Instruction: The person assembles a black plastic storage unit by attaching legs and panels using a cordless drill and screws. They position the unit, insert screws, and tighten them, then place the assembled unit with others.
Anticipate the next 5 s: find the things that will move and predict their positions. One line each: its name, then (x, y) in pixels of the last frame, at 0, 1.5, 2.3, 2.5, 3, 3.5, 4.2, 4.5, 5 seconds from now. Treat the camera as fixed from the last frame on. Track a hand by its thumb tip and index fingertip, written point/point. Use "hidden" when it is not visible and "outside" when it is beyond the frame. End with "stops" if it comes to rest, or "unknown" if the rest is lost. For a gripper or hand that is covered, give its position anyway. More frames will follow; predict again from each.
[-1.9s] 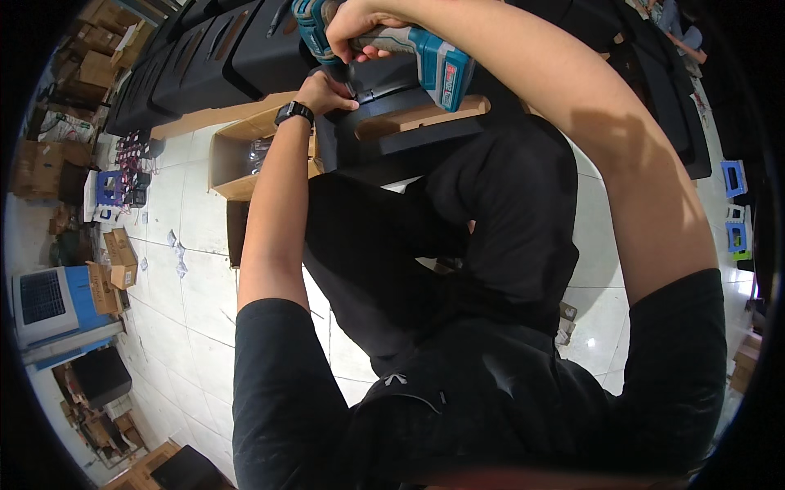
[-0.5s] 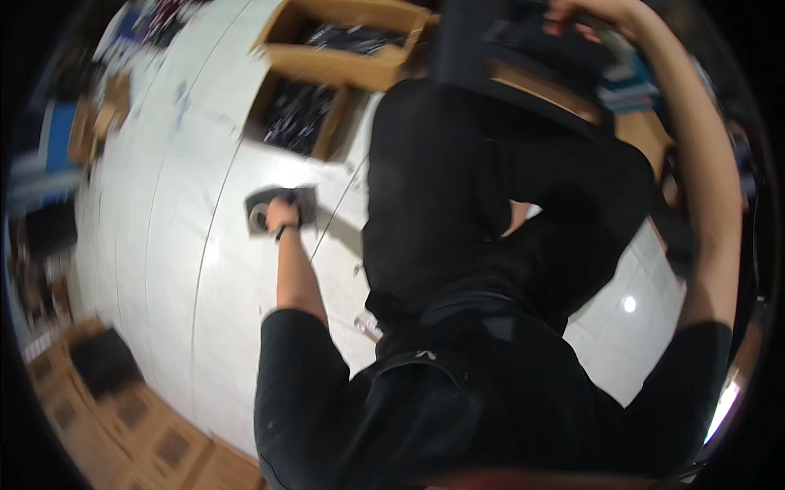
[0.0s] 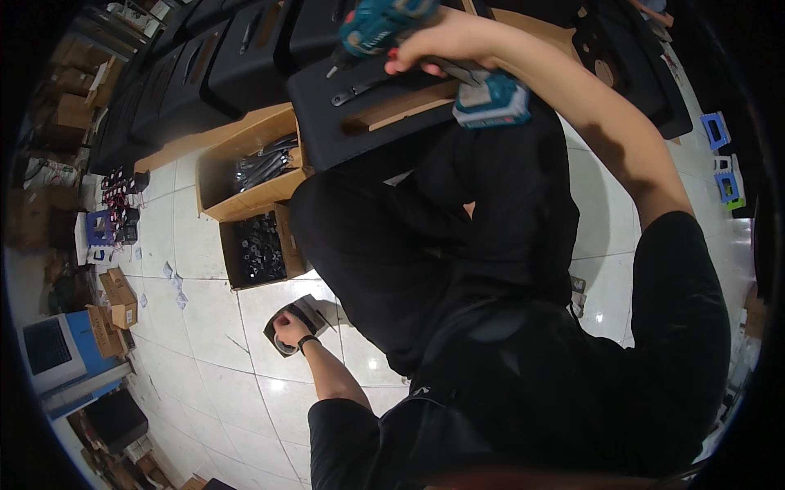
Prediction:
teal cordless drill: (429, 55) (532, 109) (452, 28) (423, 35) (410, 38) (380, 33) (395, 33) (415, 32) (424, 26)
small black screw: hidden (294, 107) (332, 62) (351, 80) (351, 87) (352, 92) hidden hidden hidden
left hand: (284, 310)/(282, 316) (272, 110)/(284, 99) (322, 65)/(324, 64) (337, 101)/(338, 79) (345, 109)/(342, 89) (350, 104)/(343, 90) stops
right hand: (393, 65)/(387, 63) (523, 148)/(494, 90) (406, 19)/(414, 25) (371, 39)/(381, 44) (362, 49)/(373, 52) (336, 54)/(345, 50) (345, 39)/(356, 43) (364, 42)/(376, 49) (377, 34)/(386, 40)

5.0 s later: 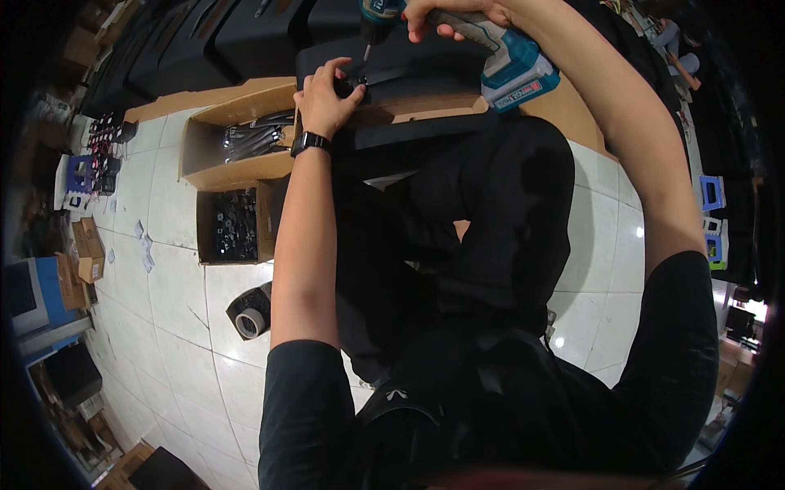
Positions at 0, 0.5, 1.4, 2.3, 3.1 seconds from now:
teal cordless drill: (460, 31) (450, 29) (455, 26) (442, 20) (442, 10)
left hand: (360, 87)/(353, 70) (364, 98)/(356, 75) (365, 90)/(357, 81) (366, 85)/(362, 79) (338, 68)/(338, 58)
right hand: (408, 26)/(416, 35) (420, 27)/(428, 27) (434, 44)/(439, 41) (426, 38)/(431, 35) (406, 24)/(414, 22)

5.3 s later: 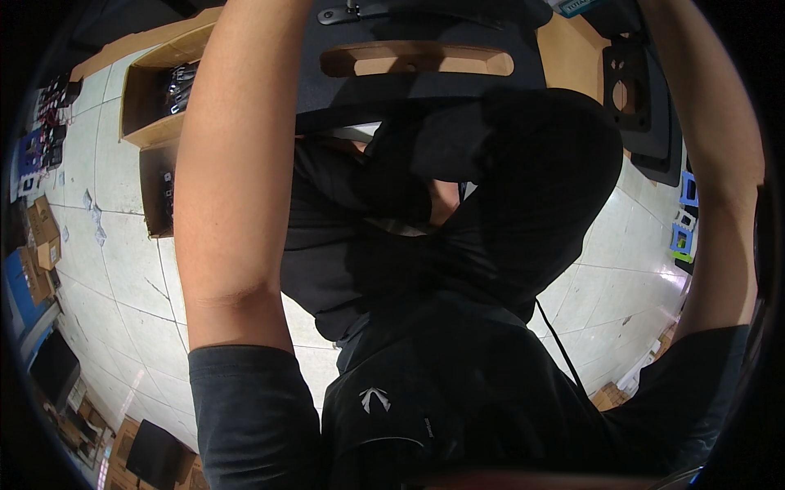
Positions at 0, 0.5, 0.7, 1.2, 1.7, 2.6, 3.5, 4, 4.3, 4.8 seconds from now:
teal cordless drill: (574, 6) (575, 7) outside outside (703, 104) (684, 154) (660, 292) (702, 249) (709, 166) (647, 61)
small black screw: hidden hidden hidden hidden hidden hidden (498, 71) outside outside (509, 5)
right hand: outside outside outside outside (675, 96)/(679, 52) (658, 173)/(670, 124) (626, 277)/(693, 242) (699, 222)/(724, 195) (675, 168)/(701, 129) (623, 48)/(626, 46)

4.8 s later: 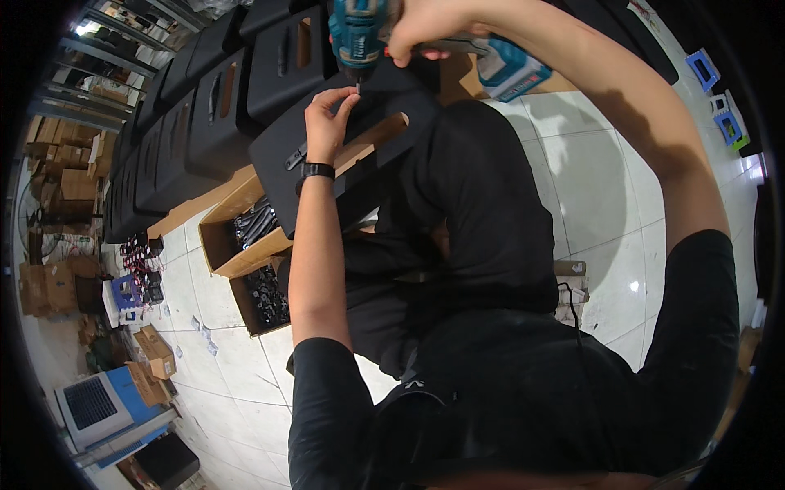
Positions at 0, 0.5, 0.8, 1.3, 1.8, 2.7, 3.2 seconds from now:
teal cordless drill: (423, 43) (416, 46) (414, 45) (399, 35) (405, 35) (475, 45) (470, 63)
left hand: (357, 98)/(353, 91) (367, 95)/(362, 93) (364, 98)/(359, 96) (365, 97)/(359, 94) (368, 98)/(362, 94) (372, 100)/(365, 88) outside
right hand: (400, 60)/(401, 55) (387, 62)/(392, 62) (385, 62)/(389, 59) (369, 57)/(374, 55) (373, 54)/(381, 50) (376, 47)/(383, 45) (358, 53)/(364, 47)

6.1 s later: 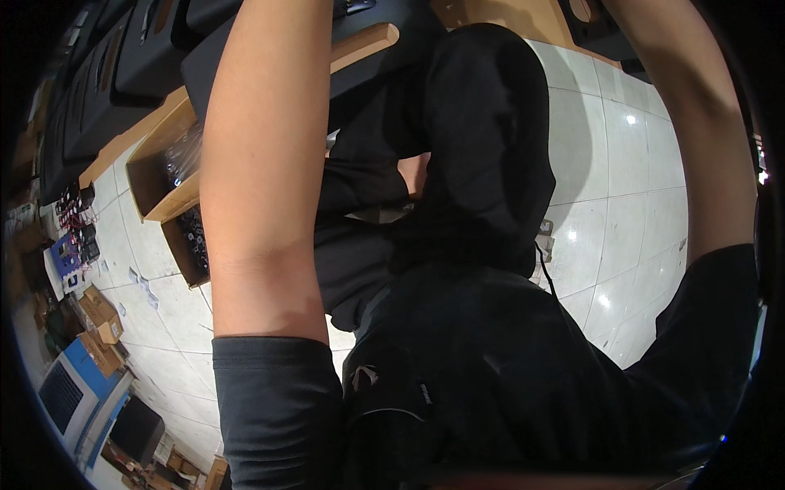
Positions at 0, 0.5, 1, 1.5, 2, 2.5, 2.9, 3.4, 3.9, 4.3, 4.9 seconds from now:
teal cordless drill: hidden hidden hidden hidden outside (255, 228) (256, 358) (306, 339) (302, 337) (302, 340) (303, 346)
black cabinet with handle: (350, 49) (350, 49) (350, 49) (350, 49) (350, 49) (350, 49) (350, 49) (296, 67) (286, 58) (266, 102) (595, 467)
right hand: outside outside outside outside outside (314, 221)/(128, 135) outside (311, 41)/(283, 22) (279, 42)/(273, 22) (279, 85)/(262, 69) (560, 464)/(604, 441)

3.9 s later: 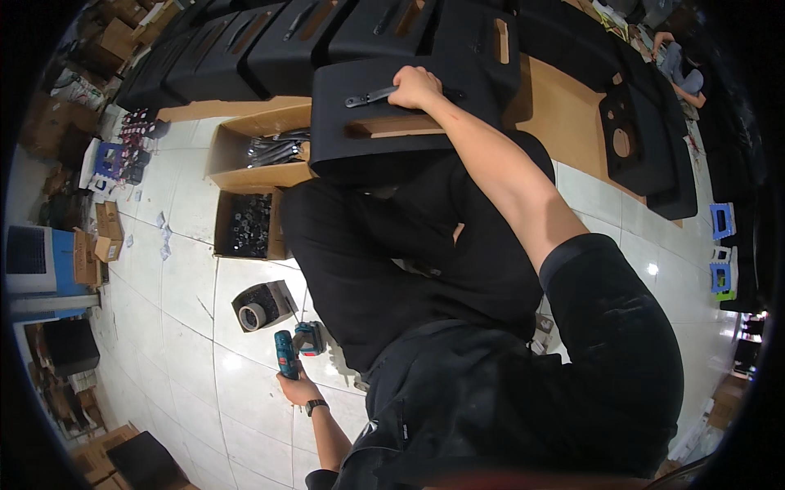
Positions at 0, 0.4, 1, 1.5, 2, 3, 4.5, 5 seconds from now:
black cabinet with handle: (399, 116) (400, 130) (572, 471) (601, 428) (635, 371) (715, 259) (559, 81) (556, 82)
left hand: (297, 365)/(288, 375) (295, 359)/(282, 367) (352, 385)/(404, 363) (464, 355)/(513, 359) (496, 323)/(535, 320) (585, 215)/(611, 194) (507, 120)/(523, 134) (518, 127)/(525, 142)
right hand: (394, 103)/(394, 87) (404, 127)/(397, 113) (534, 465)/(579, 450) (609, 452)/(634, 465) (637, 419)/(650, 429) (736, 181)/(741, 176) (557, 60)/(564, 58) (579, 77)/(577, 63)

